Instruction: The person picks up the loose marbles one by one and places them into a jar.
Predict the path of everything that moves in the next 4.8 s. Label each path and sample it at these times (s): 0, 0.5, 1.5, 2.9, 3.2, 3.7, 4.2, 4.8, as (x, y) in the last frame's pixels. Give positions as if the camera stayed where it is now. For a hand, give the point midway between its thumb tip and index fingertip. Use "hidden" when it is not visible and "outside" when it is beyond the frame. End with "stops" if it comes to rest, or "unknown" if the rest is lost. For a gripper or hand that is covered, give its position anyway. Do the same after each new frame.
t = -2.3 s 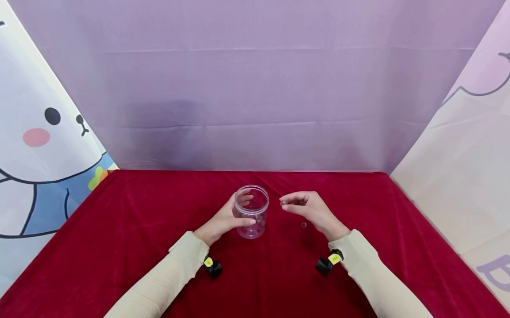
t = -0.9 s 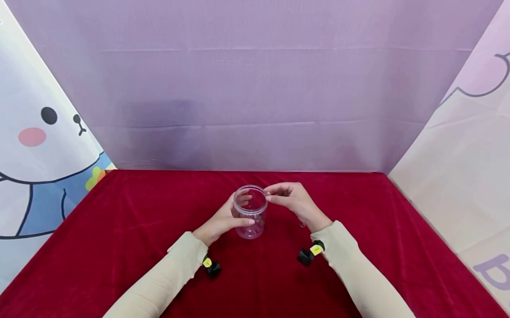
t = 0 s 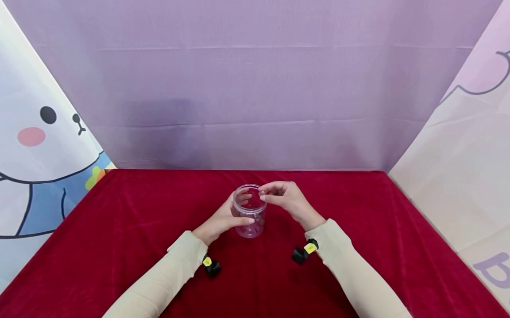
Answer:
right hand: (260, 194) (260, 194) (271, 201) (298, 215) (301, 216) (301, 220) stops

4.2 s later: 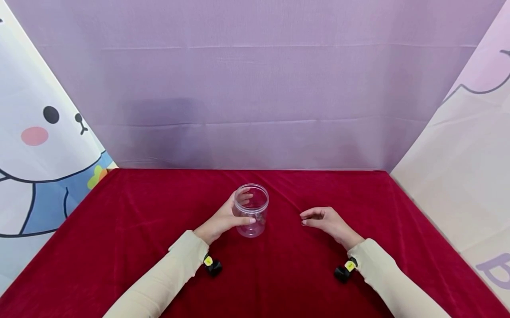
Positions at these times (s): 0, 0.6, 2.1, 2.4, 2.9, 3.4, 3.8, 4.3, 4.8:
small clear glass marble: (304, 223) (304, 223) (304, 222) (304, 222) (304, 221) (304, 218) (301, 214) (297, 211) (292, 208)
right hand: (301, 220) (300, 222) (301, 225) (301, 225) (302, 222) (300, 219) (298, 215) (294, 212) (290, 209)

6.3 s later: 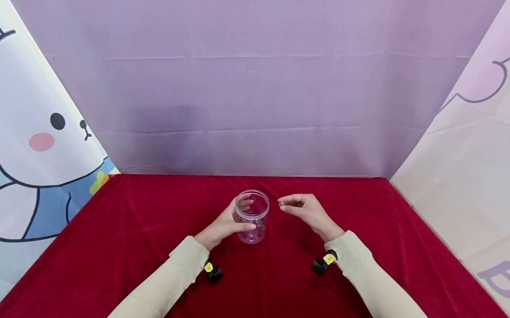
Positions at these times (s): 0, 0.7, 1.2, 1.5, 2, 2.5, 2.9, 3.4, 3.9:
small clear glass marble: (281, 204) (277, 197) (272, 194) (269, 195) (265, 196) (263, 197) (263, 197) (263, 197) hidden
right hand: (278, 205) (273, 198) (269, 196) (265, 196) (261, 198) stops

